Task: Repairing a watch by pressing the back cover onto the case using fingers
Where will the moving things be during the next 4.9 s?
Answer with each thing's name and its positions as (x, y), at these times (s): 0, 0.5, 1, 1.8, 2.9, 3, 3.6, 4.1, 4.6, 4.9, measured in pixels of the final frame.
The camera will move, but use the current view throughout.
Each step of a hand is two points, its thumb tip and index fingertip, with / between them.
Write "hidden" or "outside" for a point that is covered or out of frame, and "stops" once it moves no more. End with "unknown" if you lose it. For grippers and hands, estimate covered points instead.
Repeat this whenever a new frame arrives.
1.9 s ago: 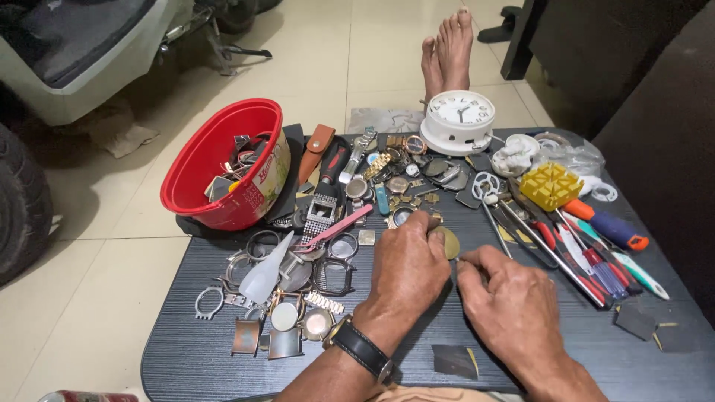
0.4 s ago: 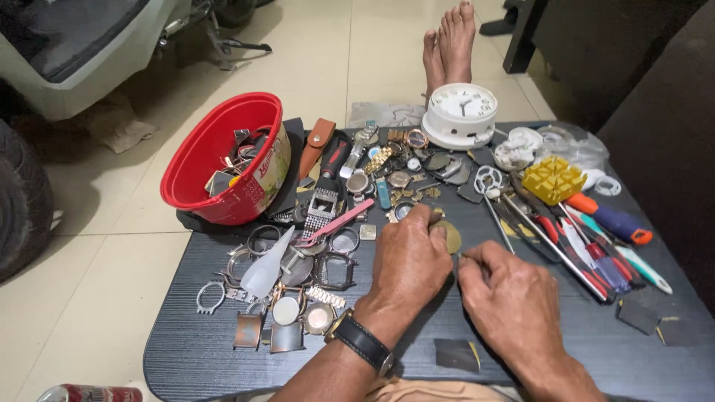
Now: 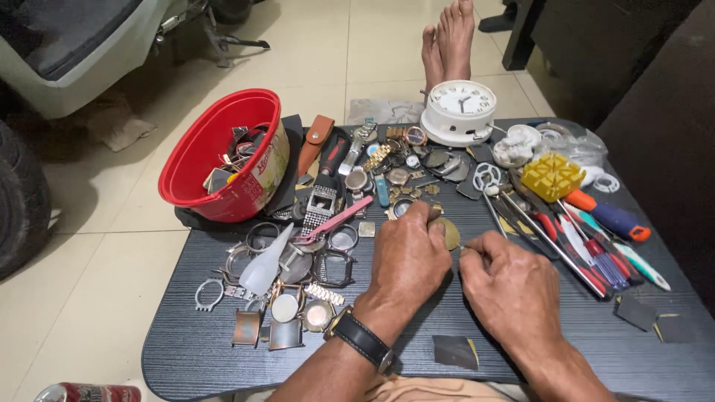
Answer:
left hand: (432, 230)/(433, 220) (431, 229)/(435, 220) (433, 229)/(436, 221) (434, 230)/(438, 222) (432, 230)/(435, 219) (433, 231)/(437, 220) (432, 230)/(436, 222) (433, 229)/(437, 221) (435, 231)/(432, 203) (434, 230)/(440, 220)

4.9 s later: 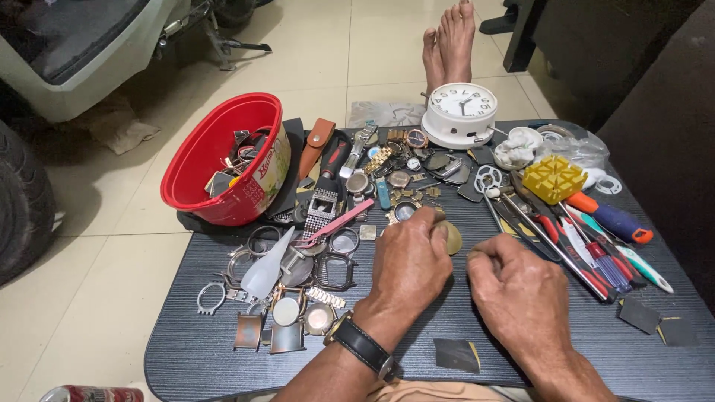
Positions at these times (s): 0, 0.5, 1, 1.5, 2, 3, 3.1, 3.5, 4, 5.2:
right hand: (479, 260)/(479, 263) (478, 264)/(476, 266) (475, 249)/(476, 256) (473, 259)/(473, 262) (474, 250)/(473, 257) (473, 257)/(474, 262) (475, 254)/(475, 259) (476, 250)/(475, 254) (480, 256)/(481, 261) (476, 243)/(475, 247)

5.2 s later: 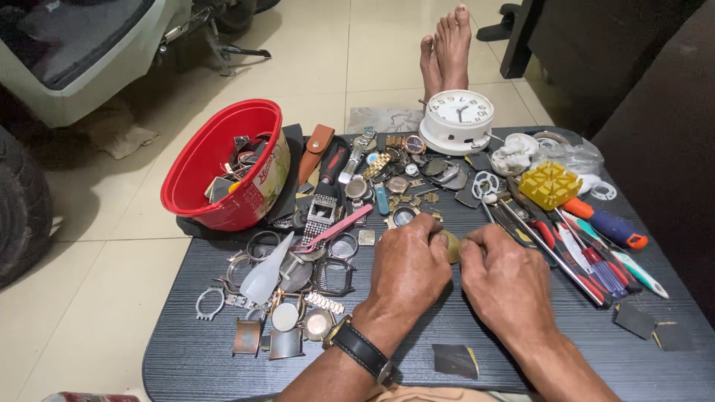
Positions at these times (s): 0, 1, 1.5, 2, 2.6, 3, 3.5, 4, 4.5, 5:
right hand: (473, 247)/(472, 252) (469, 250)/(469, 256) (473, 262)/(475, 269) (476, 262)/(479, 266) (475, 259)/(478, 267) (475, 263)/(477, 266) (472, 262)/(474, 271) (469, 274)/(469, 277) (473, 259)/(475, 263) (473, 262)/(473, 269)

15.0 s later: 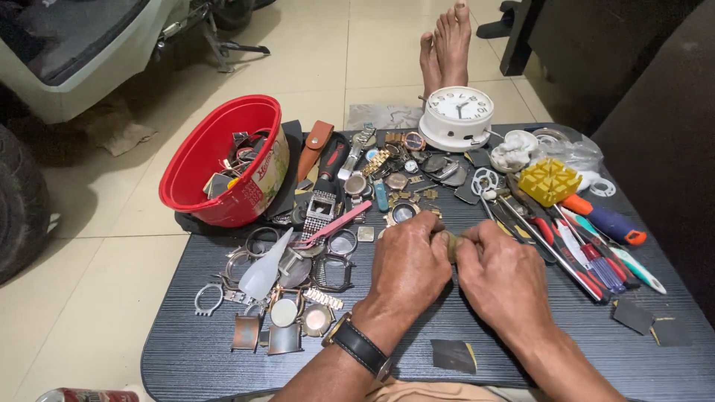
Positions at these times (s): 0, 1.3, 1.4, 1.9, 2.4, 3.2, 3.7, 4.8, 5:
round brass watch back cover: (450, 245) (446, 239) (445, 239) (445, 241) (446, 240) (446, 239) (445, 239) (437, 230) (437, 227)
left hand: (437, 239)/(436, 238) (433, 235)/(435, 228) (431, 235)/(433, 226) (431, 236)/(432, 230) (433, 234)/(434, 228) (431, 233)/(434, 224) (431, 235)/(433, 225) (425, 226)/(426, 217) (424, 222)/(425, 214)
right hand: (466, 246)/(469, 249) (468, 262)/(467, 259) (467, 262)/(467, 262) (464, 252)/(465, 258) (463, 253)/(465, 260) (458, 261)/(460, 265) (462, 250)/(462, 257) (460, 242)/(460, 247) (454, 247)/(455, 251)

